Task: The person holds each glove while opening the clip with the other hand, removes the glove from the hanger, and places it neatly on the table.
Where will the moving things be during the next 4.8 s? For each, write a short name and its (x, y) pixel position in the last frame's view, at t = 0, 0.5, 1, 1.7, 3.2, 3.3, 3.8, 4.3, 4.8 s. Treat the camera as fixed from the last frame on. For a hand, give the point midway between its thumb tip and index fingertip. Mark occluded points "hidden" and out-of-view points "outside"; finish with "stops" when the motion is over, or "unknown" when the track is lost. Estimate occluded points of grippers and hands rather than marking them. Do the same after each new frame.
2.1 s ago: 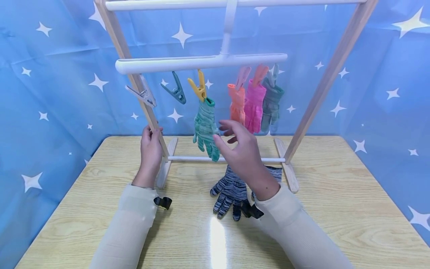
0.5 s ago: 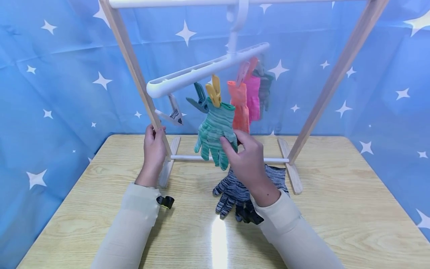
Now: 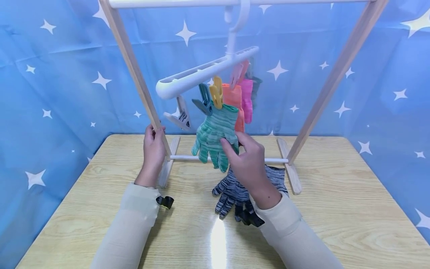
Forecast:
left hand: (163, 124) (164, 124) (154, 121) (198, 95) unknown
right hand: (229, 143) (232, 147) (233, 150) (233, 151) (227, 147) stops

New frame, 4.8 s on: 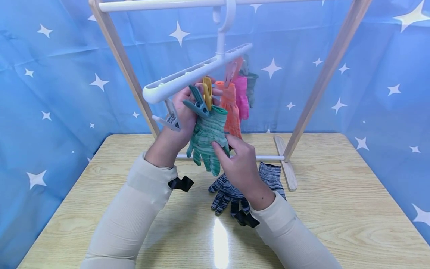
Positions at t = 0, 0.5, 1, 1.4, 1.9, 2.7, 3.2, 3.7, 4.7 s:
left hand: (213, 82) (212, 80) (211, 79) (213, 80) (213, 79) (191, 97) (169, 122) (155, 125) (155, 123)

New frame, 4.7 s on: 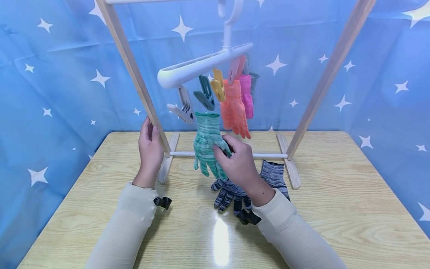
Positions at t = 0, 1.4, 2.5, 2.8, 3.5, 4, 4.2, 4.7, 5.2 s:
mint green knit glove: (210, 144) (197, 160) (193, 166) (193, 168) (195, 175) (194, 175) (193, 178) (190, 184) (187, 185)
right hand: (221, 149) (210, 162) (201, 164) (200, 164) (201, 162) (199, 161) (197, 170) (195, 172) (195, 175)

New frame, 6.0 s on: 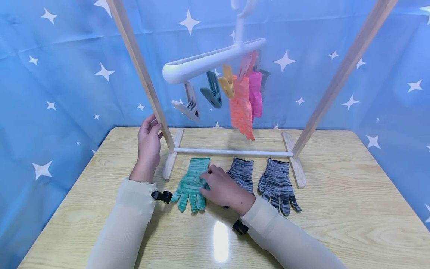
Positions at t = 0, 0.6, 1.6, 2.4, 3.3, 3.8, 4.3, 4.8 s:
right hand: (204, 183) (206, 185) (205, 185) (206, 181) (232, 140) (256, 107) (250, 100) (246, 104)

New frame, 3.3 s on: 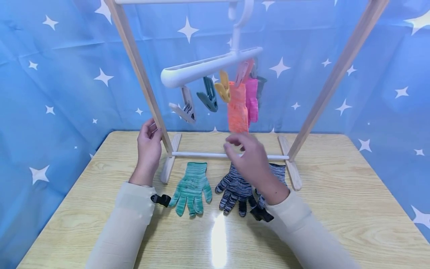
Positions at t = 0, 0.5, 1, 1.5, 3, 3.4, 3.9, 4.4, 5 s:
orange knit glove: (238, 109) (238, 109) (237, 113) (238, 113) (239, 122) (240, 124) (243, 128) (246, 135) (245, 134)
right hand: (230, 143) (253, 111) (247, 104) (243, 108) (251, 122) (250, 124) (250, 125) (253, 131) (251, 132)

